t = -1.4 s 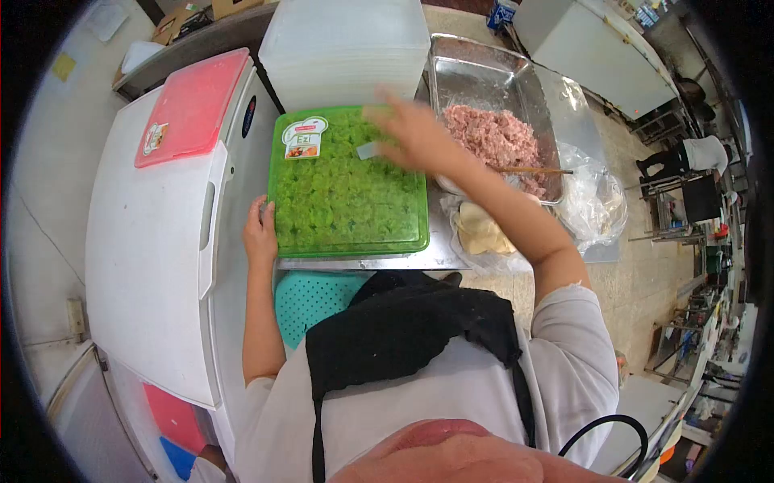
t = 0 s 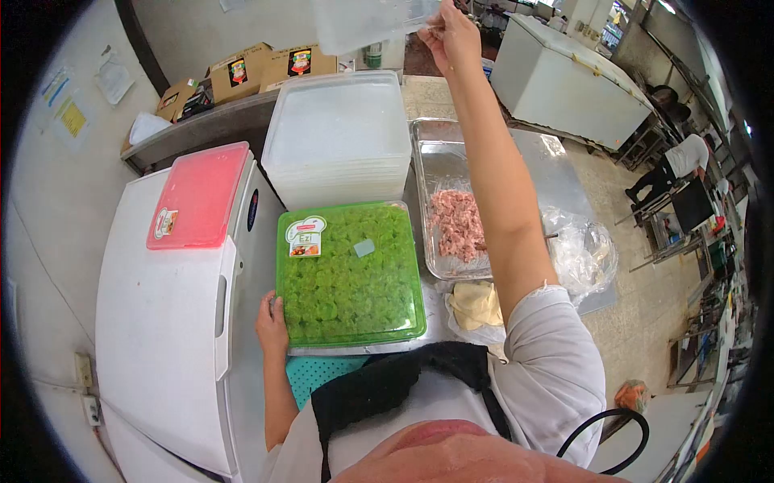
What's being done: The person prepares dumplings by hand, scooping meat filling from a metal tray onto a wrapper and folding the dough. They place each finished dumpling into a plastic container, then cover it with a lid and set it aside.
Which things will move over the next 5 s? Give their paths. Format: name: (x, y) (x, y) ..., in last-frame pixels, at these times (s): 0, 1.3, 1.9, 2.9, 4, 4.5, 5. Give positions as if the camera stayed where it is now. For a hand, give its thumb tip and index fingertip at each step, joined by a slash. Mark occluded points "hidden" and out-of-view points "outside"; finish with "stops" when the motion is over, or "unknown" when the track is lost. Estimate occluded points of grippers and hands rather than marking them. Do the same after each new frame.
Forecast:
clear plastic container: (373, 18) (348, 280) (345, 270) stops
wooden-handled spreader: (548, 235) (548, 235) (548, 235) (525, 245) (544, 256) (527, 266) (533, 251)
round wrapper made into a dumpling: hidden hidden hidden (489, 294) (488, 256) (455, 272) (475, 238)
left hand: (278, 297)/(273, 290) (261, 281)/(253, 262) (276, 277)/(269, 251) (501, 312)/(497, 302) (498, 247)/(490, 242) (452, 248)/(454, 246) (448, 228)/(471, 217)
right hand: outside/(432, 10) (421, 330)/(430, 320) (435, 343)/(431, 333) (524, 243)/(520, 240) (561, 249)/(560, 248) (530, 262)/(528, 263) (535, 250)/(529, 245)

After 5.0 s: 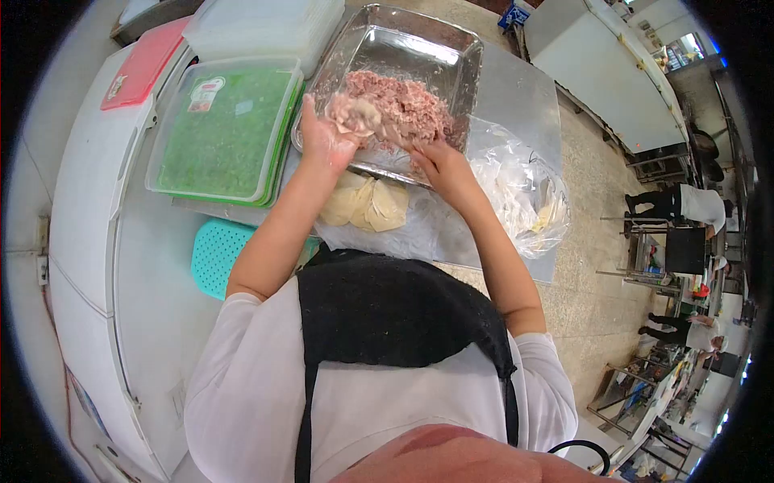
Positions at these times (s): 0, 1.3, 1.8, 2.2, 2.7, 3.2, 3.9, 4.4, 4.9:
wooden-handled spreader: (399, 140) (441, 149) (420, 134) (459, 136) (400, 120) (394, 139) (435, 163) (460, 112) (448, 129)
round wrapper made into a dumpling: (353, 117) (389, 130) (367, 125) (380, 125) (332, 113) (263, 89) (288, 65) stops
left hand: (307, 92)/(349, 89) (408, 137)/(400, 87) (399, 135)/(385, 118) (410, 141)/(398, 98) (348, 134)/(341, 103) (267, 106)/(267, 81) (292, 73)/(288, 48) (396, 215)/(400, 197) (380, 198)/(376, 190)
right hand: (414, 146)/(415, 141) (465, 152)/(458, 152) (448, 149)/(443, 133) (483, 145)/(473, 139) (422, 135)/(421, 123) (402, 159)/(406, 146) (455, 184)/(457, 195) (483, 119)/(484, 121) (467, 143)/(467, 144)

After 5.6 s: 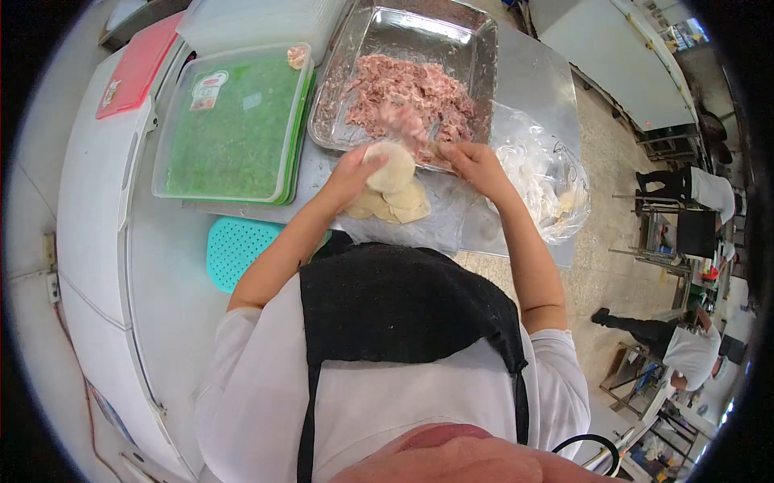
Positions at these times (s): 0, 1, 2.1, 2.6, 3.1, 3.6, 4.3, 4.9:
wooden-handled spreader: (431, 146) (479, 110) (484, 112) (433, 124) (376, 115) (440, 140) (456, 166) (451, 154)
round wrapper made into a dumpling: (388, 167) (408, 92) (408, 115) (373, 107) (264, 94) (280, 57) stops
left hand: (388, 158)/(394, 151) (396, 70)/(408, 61) (435, 123)/(417, 89) (400, 121)/(388, 97) (274, 117)/(273, 90) (285, 57)/(272, 39) (416, 203)/(419, 185) (401, 171)/(396, 165)
right hand: (442, 149)/(444, 159) (495, 125)/(489, 120) (504, 120)/(500, 114) (462, 140)/(462, 126) (398, 133)/(401, 118) (456, 162)/(451, 164) (478, 168)/(482, 170) (473, 156)/(477, 157)

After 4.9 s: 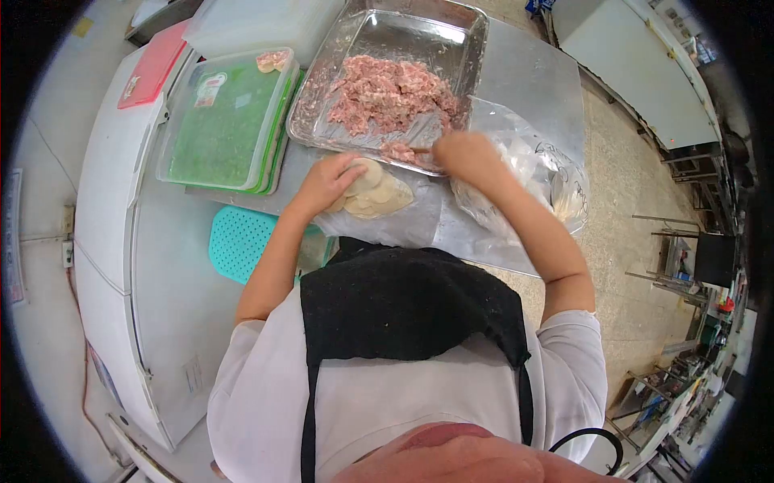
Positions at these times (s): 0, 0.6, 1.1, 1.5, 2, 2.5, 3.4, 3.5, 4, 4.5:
wooden-handled spreader: (420, 150) (388, 102) (372, 92) (409, 113) (427, 99) (431, 109) (323, 108) (355, 109) (400, 133) (398, 152)
round wrapper made into a dumpling: (365, 174) (361, 82) (339, 88) (344, 93) (353, 98) (351, 108) (247, 96) (236, 88) (254, 60) (251, 63)
left hand: (360, 165)/(360, 160) (326, 59)/(357, 58) (299, 52)/(343, 54) (362, 114)/(352, 47) (379, 111)/(370, 100) (379, 123)/(371, 91) (258, 114)/(257, 94) (241, 100)/(241, 80) (256, 62)/(251, 38) (334, 175)/(346, 157)
right hand: (443, 152)/(450, 154) (399, 116)/(399, 117) (399, 123)/(401, 113) (431, 122)/(432, 122) (447, 123)/(441, 112) (461, 122)/(452, 116) (340, 129)/(344, 113) (367, 136)/(375, 119) (415, 160)/(412, 172) (419, 158)/(423, 160)

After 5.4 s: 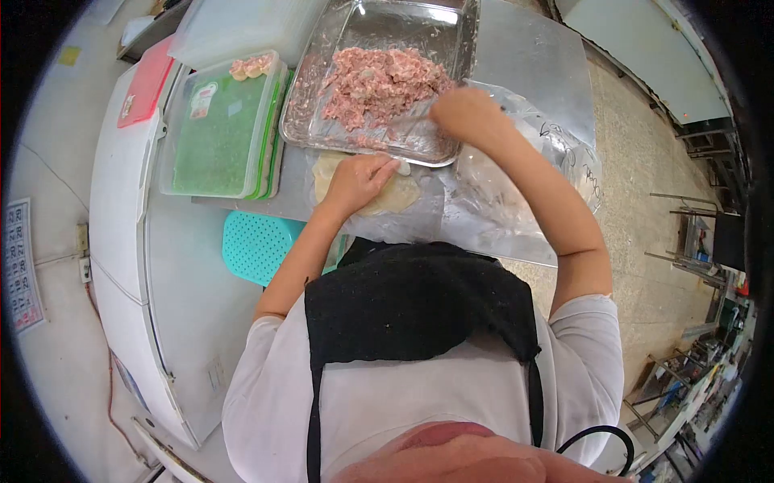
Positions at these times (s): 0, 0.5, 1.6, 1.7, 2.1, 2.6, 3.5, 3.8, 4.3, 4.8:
wooden-handled spreader: (420, 117) (390, 149) (358, 108) (367, 105) (358, 101) (380, 147) (431, 103) (385, 122) (309, 96) (368, 129)
round wrapper made into a dumpling: (385, 175) (239, 129) (317, 97) (321, 103) (315, 90) (256, 98) (322, 90) (328, 113) (261, 110) (216, 91)
left hand: (395, 165)/(390, 164) (225, 121)/(229, 108) (265, 85)/(310, 69) (270, 87)/(318, 71) (267, 71)/(309, 60) (270, 100)/(252, 69) (345, 108)/(338, 96) (360, 129)/(356, 98) (291, 125)/(285, 100) (220, 96)/(215, 78)
right hand: (442, 117)/(448, 116) (419, 153)/(424, 156) (377, 120)/(384, 110) (384, 118)/(390, 107) (394, 105)/(399, 97) (406, 146)/(421, 148) (449, 106)/(448, 101) (411, 135)/(405, 124) (338, 113)/(343, 96) (379, 147)/(387, 136)

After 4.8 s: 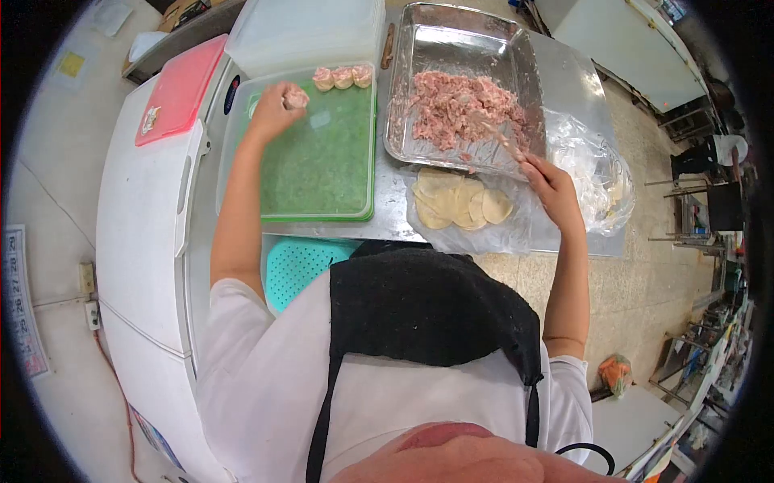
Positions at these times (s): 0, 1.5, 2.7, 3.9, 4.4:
wooden-handled spreader: (509, 147) (513, 135) (453, 156) (546, 130) (480, 123)
round wrapper made into a dumpling: (295, 99) (306, 82) stops
round wrapper made into a dumpling: hidden hidden (436, 187) (484, 118) (450, 105)
left hand: (303, 104)/(294, 83) (467, 168)/(462, 156) (435, 183)/(427, 181) (469, 103)/(472, 91) (399, 77)/(443, 74)
right hand: (526, 163)/(522, 154) (526, 139)/(525, 139) (469, 157)/(477, 162) (552, 118)/(532, 137) (500, 134)/(496, 128)

